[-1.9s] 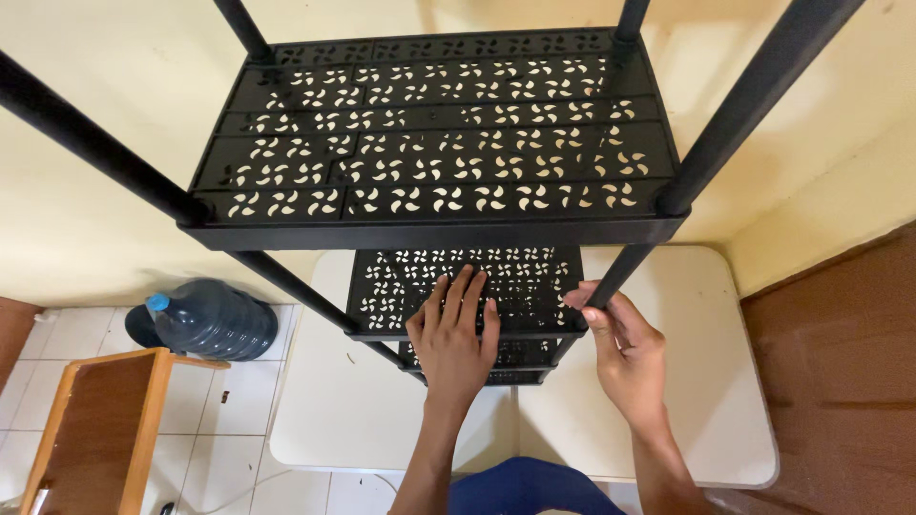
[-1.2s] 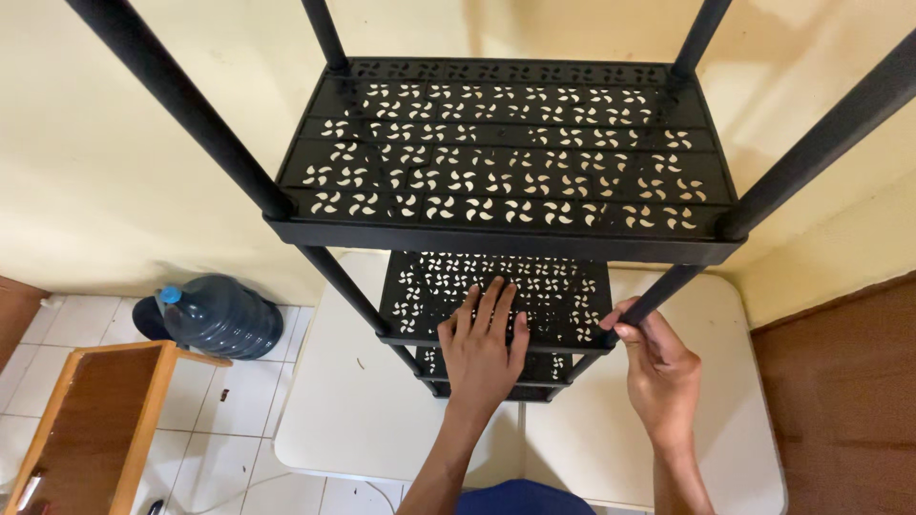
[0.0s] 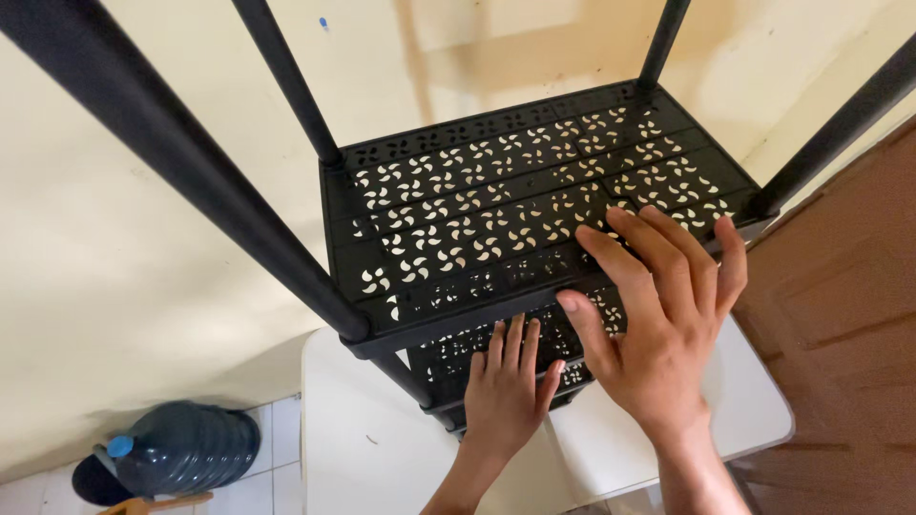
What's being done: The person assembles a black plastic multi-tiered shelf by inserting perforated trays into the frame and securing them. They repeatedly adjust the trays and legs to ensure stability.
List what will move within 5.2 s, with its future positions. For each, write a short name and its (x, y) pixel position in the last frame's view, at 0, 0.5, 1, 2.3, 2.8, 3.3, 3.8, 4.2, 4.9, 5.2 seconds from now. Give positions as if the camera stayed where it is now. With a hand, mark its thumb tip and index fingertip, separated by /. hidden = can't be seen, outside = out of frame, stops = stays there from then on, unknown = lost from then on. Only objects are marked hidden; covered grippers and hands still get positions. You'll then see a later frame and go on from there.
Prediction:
black plastic multi-tiered shelf: (537, 265) (495, 260) (436, 241) (501, 247) (446, 261) (439, 282) (438, 275) (447, 277) (483, 289) (504, 303)
left hand: (559, 365)/(530, 324) (529, 356)/(500, 318) (478, 328)/(457, 298) (510, 375)/(501, 345) (466, 394)/(450, 379) (448, 370)/(433, 342) (433, 366)/(431, 337) (440, 372)/(439, 343) (474, 390)/(470, 362) (494, 402)/(484, 373)
right hand: (558, 284)/(589, 233) (532, 286)/(537, 226) (471, 279)/(449, 235) (557, 351)/(539, 320) (517, 339)/(501, 314) (514, 350)/(491, 324) (514, 345)/(489, 318) (522, 341)/(493, 318) (549, 361)/(531, 342) (550, 385)/(547, 363)

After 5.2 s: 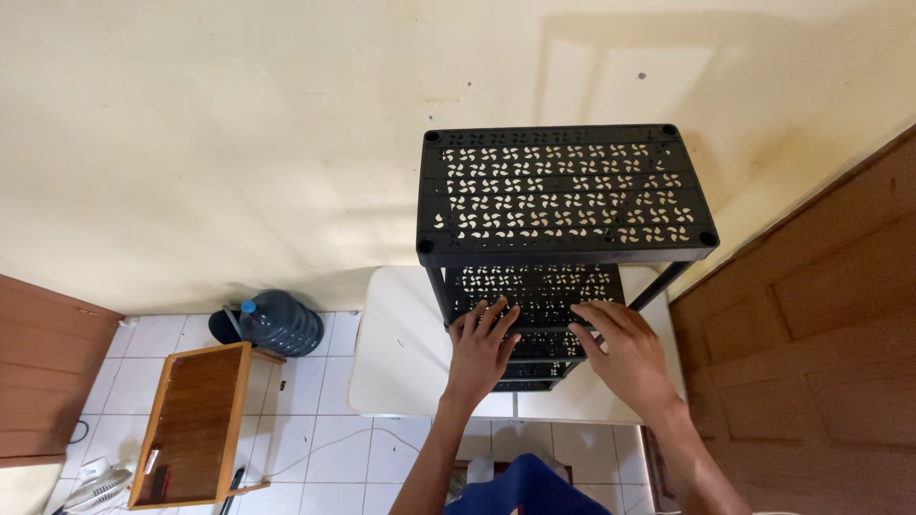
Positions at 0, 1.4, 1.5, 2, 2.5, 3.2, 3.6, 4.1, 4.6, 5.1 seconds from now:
black plastic multi-tiered shelf: (551, 246) (547, 261) (547, 263) (548, 267) (535, 273) (502, 279) (497, 275) (504, 282) (495, 275) (494, 265)
left hand: (517, 336)/(515, 308) (534, 273)/(521, 240) (532, 276)/(519, 242) (530, 273)/(523, 243) (515, 281)/(514, 253) (614, 311)/(589, 250) (599, 302)/(578, 248) (607, 299)/(586, 248) (593, 286)/(575, 239) (588, 264)/(571, 220)
right hand: (575, 327)/(578, 307) (584, 314)/(586, 288) (585, 316)/(586, 291) (582, 328)/(585, 299) (690, 310)/(650, 297) (665, 339)/(618, 345) (653, 338)/(610, 352) (664, 343)/(619, 340) (590, 364)/(584, 335) (586, 316)/(588, 313)

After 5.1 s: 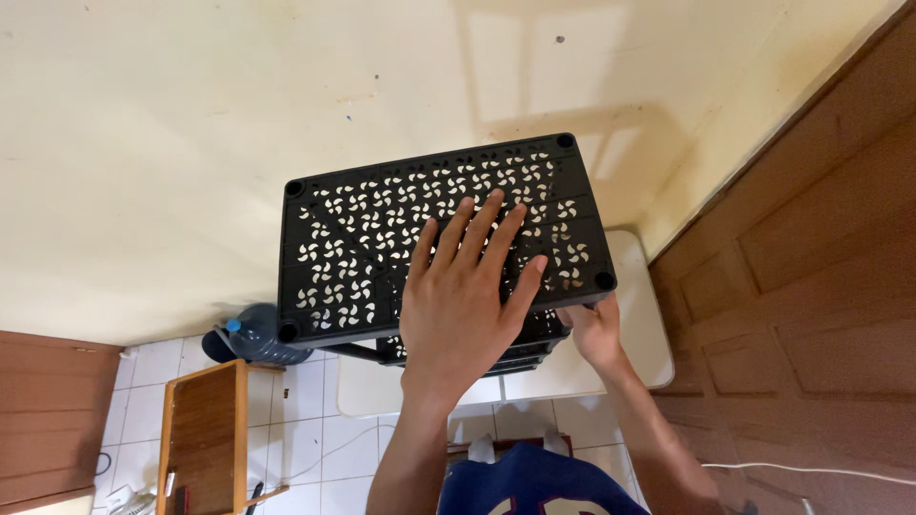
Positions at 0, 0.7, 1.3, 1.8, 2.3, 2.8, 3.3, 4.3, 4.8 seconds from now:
black plastic multi-tiered shelf: (447, 257) (448, 264) (434, 312) (426, 357) (432, 333) (448, 292) (488, 258) (529, 237) (509, 252)
left hand: (538, 258)/(516, 206) (546, 263)/(521, 212) (549, 335)/(523, 276) (496, 409)/(468, 338) (433, 316)/(386, 281) (419, 262)/(411, 271) (391, 248)/(339, 210) (419, 111)/(389, 73) (366, 175)/(345, 143)
right hand: (564, 295)/(564, 292) (569, 301)/(571, 286) (612, 240)/(613, 209) (588, 239)/(584, 264) (608, 204)/(583, 220) (675, 316)/(620, 292) (670, 267)/(638, 274) (556, 317)/(547, 313) (627, 290)/(606, 290)

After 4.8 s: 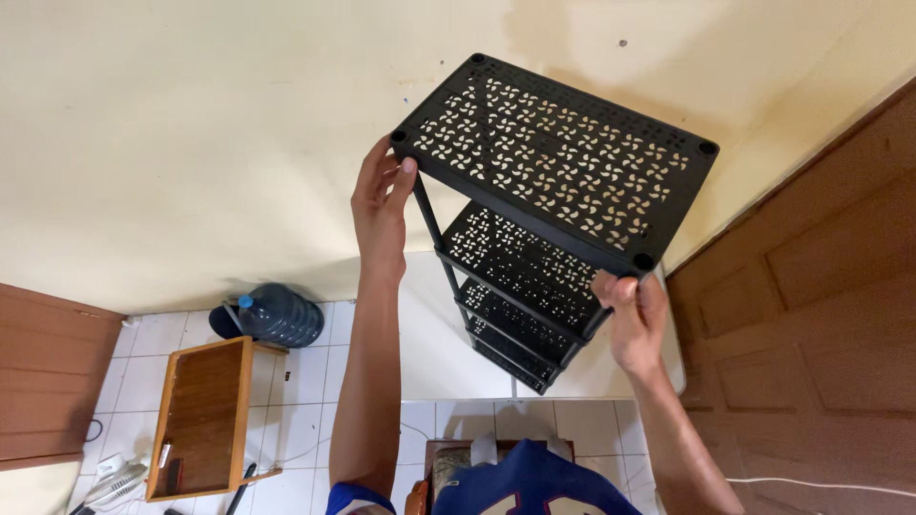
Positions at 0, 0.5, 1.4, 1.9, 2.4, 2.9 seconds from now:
left hand: (412, 161)/(395, 134) (401, 230)/(387, 200) (447, 280)/(419, 237) (525, 363)/(516, 314) (517, 368)/(506, 321) (522, 366)/(506, 320)
right hand: (632, 286)/(612, 290) (683, 232)/(653, 250) (627, 256)/(692, 205) (563, 366)/(592, 304) (555, 374)/(573, 316) (556, 370)/(568, 312)

